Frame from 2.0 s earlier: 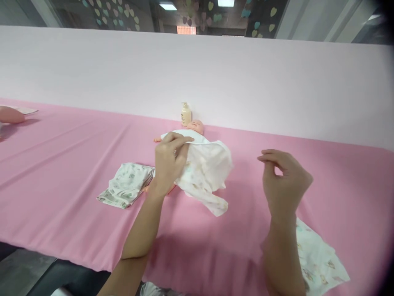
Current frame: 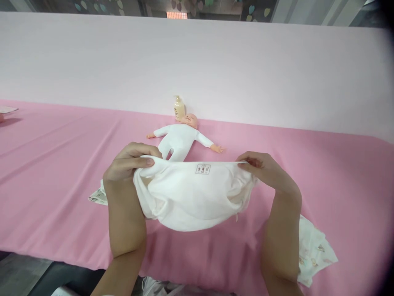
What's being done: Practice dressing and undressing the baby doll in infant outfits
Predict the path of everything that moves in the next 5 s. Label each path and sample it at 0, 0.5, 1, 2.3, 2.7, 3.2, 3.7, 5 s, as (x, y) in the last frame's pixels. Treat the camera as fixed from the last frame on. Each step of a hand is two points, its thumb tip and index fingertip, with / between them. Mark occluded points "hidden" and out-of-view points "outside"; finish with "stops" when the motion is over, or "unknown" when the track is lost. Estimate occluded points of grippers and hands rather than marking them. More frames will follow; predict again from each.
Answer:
white printed baby shirt: (196, 194) (203, 178) (223, 220) (230, 179) (230, 179) (230, 179) (230, 179) (198, 177)
baby doll with white cloth body: (180, 139) (180, 139) (180, 139) (177, 138) (197, 134) (226, 193) (219, 185) (221, 168)
left hand: (161, 161)/(156, 168) (149, 165)/(140, 172) (182, 176)/(184, 177) (178, 130)/(169, 131) (193, 124)/(187, 114) (223, 174)/(211, 157) (207, 165)/(207, 163) (193, 159)/(192, 150)
right hand: (242, 166)/(238, 167) (282, 160)/(284, 159) (268, 175)/(279, 180) (182, 138)/(183, 137) (212, 134)/(212, 131) (236, 177)/(235, 170) (227, 168)/(230, 155) (205, 151)/(202, 139)

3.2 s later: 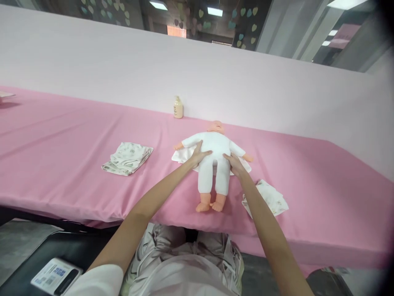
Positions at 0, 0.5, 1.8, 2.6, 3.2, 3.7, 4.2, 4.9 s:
white printed baby shirt: (192, 156) (192, 156) (192, 160) (183, 151) (189, 154) (188, 155) (185, 151) (225, 151)
baby doll with white cloth body: (214, 152) (209, 150) (211, 139) (213, 145) (210, 140) (207, 142) (207, 142) (206, 148)
left hand: (213, 151)/(204, 141) (200, 147)/(200, 147) (189, 146)/(188, 140) (182, 135)/(183, 127) (188, 136)/(184, 139) (196, 133)/(195, 141) (203, 131)/(201, 138) (202, 133)/(205, 127)
right hand: (222, 154)/(222, 151) (216, 150)/(218, 140) (199, 138)/(197, 128) (192, 141)/(191, 141) (218, 134)/(217, 133) (222, 137)/(222, 142) (213, 137)/(213, 142) (230, 148)/(232, 152)

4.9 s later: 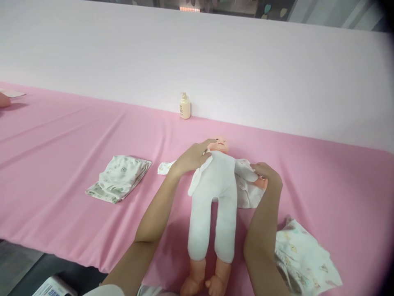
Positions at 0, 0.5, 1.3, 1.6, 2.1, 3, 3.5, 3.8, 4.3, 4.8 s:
white printed baby shirt: (245, 187) (204, 179) (204, 177) (205, 163) (235, 183) (245, 175) (243, 178) (245, 179) (240, 173) (208, 174)
baby doll with white cloth body: (217, 181) (219, 181) (218, 182) (218, 183) (216, 181) (213, 186) (212, 185) stops
left hand: (212, 155)/(217, 144) (220, 155)/(213, 154) (220, 148)/(222, 144) (243, 169)/(242, 156) (231, 150)/(227, 148) (243, 164)/(241, 156) unknown
right hand: (249, 167)/(251, 171) (260, 161)/(258, 165) (271, 150)/(264, 154) (253, 143)/(249, 146) (237, 166)/(238, 160) (261, 149)/(261, 142) (263, 150)/(258, 141) (266, 151)/(260, 142) (251, 150)/(247, 144) (225, 167)/(221, 162)

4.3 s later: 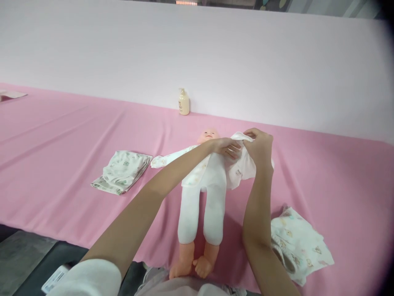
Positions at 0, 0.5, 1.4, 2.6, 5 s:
white printed baby shirt: (237, 164) (206, 166) (210, 173) (184, 165) (184, 168)
left hand: (241, 148)/(241, 152) (226, 139)/(226, 140) (209, 153)/(211, 150) (172, 162)/(180, 157) unknown
right hand: (248, 141)/(243, 136) (222, 158)/(218, 153) (211, 148)/(214, 151) (242, 171)/(238, 164) (265, 240)/(271, 229)

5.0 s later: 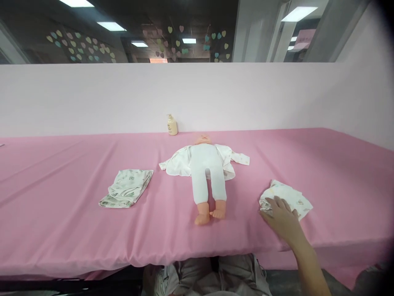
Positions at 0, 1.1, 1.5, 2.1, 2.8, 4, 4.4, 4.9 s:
baby pants with yellow animal print: (288, 200) (289, 199) (232, 184) (225, 191) (221, 184) (211, 181) (211, 169) (211, 171)
right hand: (264, 209)/(266, 201) (272, 201)/(273, 193) (237, 195)/(235, 179) (253, 174)/(252, 173) (234, 127)/(237, 132) (202, 152)/(209, 155) (202, 138)/(199, 144) (202, 142)/(198, 144)

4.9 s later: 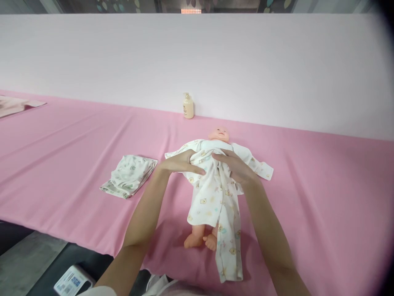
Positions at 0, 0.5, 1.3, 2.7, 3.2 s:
baby pants with yellow animal print: (215, 197) (216, 191) (218, 184) stops
left hand: (205, 173)/(207, 168) (207, 171)/(210, 166) (204, 156)/(213, 150) (203, 167)/(213, 151) (206, 158)/(203, 165)
right hand: (212, 154)/(207, 151) (212, 158)/(207, 153) (209, 174)/(204, 163) (214, 166)/(206, 156) (213, 162)/(215, 171)

